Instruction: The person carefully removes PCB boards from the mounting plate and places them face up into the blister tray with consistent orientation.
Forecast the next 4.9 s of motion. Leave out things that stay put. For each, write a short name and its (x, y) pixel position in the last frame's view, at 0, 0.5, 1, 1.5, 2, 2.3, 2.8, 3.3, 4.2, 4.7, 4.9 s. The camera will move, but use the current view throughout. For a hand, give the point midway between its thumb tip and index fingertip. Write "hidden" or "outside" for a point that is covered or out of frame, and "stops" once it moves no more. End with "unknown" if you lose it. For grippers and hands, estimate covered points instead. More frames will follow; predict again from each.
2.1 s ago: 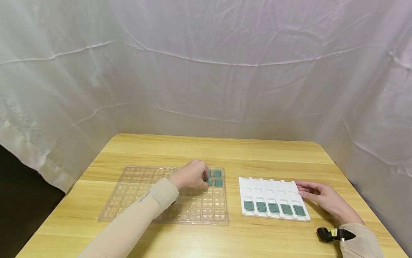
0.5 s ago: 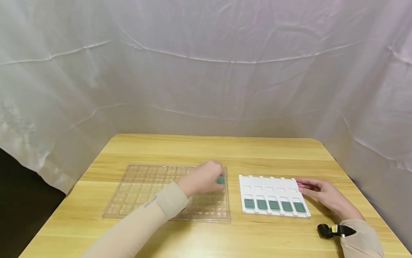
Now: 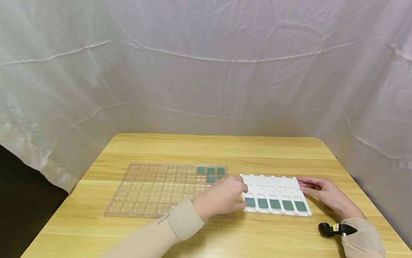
green square PCB board: (250, 202) (252, 204) (253, 204) (253, 203) (252, 203) (253, 204) (238, 186) (204, 174) (200, 177) stops
left hand: (246, 200) (254, 210) (252, 210) (249, 208) (247, 207) (247, 207) (239, 191) (209, 177) (201, 182) stops

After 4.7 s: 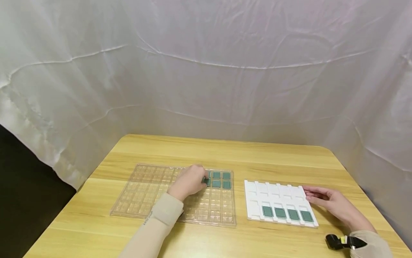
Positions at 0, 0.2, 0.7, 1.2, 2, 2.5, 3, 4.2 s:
left hand: (207, 184) (208, 184) (208, 184) (208, 184) (212, 184) (242, 193) (267, 213) (266, 214)

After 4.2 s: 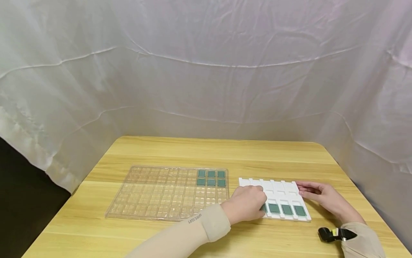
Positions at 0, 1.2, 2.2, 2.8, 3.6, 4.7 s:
green square PCB board: (263, 208) (240, 199) (220, 187) (223, 191) stops
left hand: (261, 210) (243, 202) (223, 193) stops

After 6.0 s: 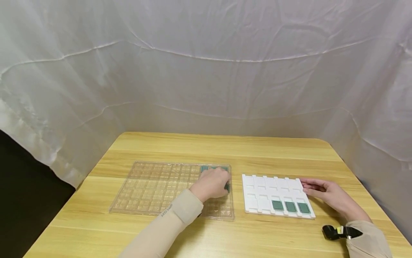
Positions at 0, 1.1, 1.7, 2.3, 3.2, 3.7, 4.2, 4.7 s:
green square PCB board: (277, 206) (279, 205) (281, 207) (281, 205) (231, 188) (220, 183) (216, 183) (217, 187)
left hand: (228, 188) (276, 209) (278, 209) (278, 208) (231, 191) (223, 185) (219, 186) (216, 189)

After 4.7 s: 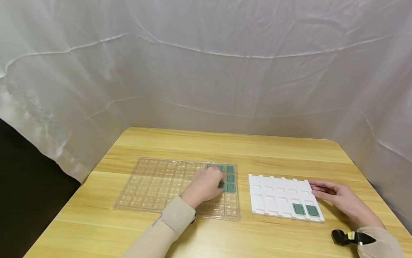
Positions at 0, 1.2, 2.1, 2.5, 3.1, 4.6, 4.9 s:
left hand: (222, 188) (220, 190) (220, 190) (221, 190) (220, 191) (233, 188) (249, 190)

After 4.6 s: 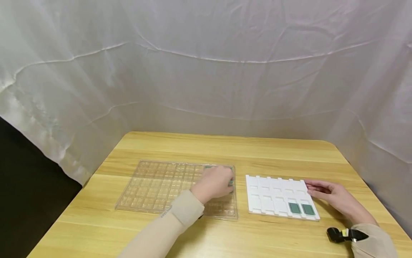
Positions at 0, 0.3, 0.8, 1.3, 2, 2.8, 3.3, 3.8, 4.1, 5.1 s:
green square PCB board: (295, 208) (295, 208) (295, 208) (295, 208) (296, 209) (297, 209) (298, 209) (298, 208) (297, 205) (261, 190)
left hand: (230, 187) (246, 189) (272, 198) (292, 208) (295, 213) (295, 210) (295, 209) (296, 209) (295, 206) (259, 194)

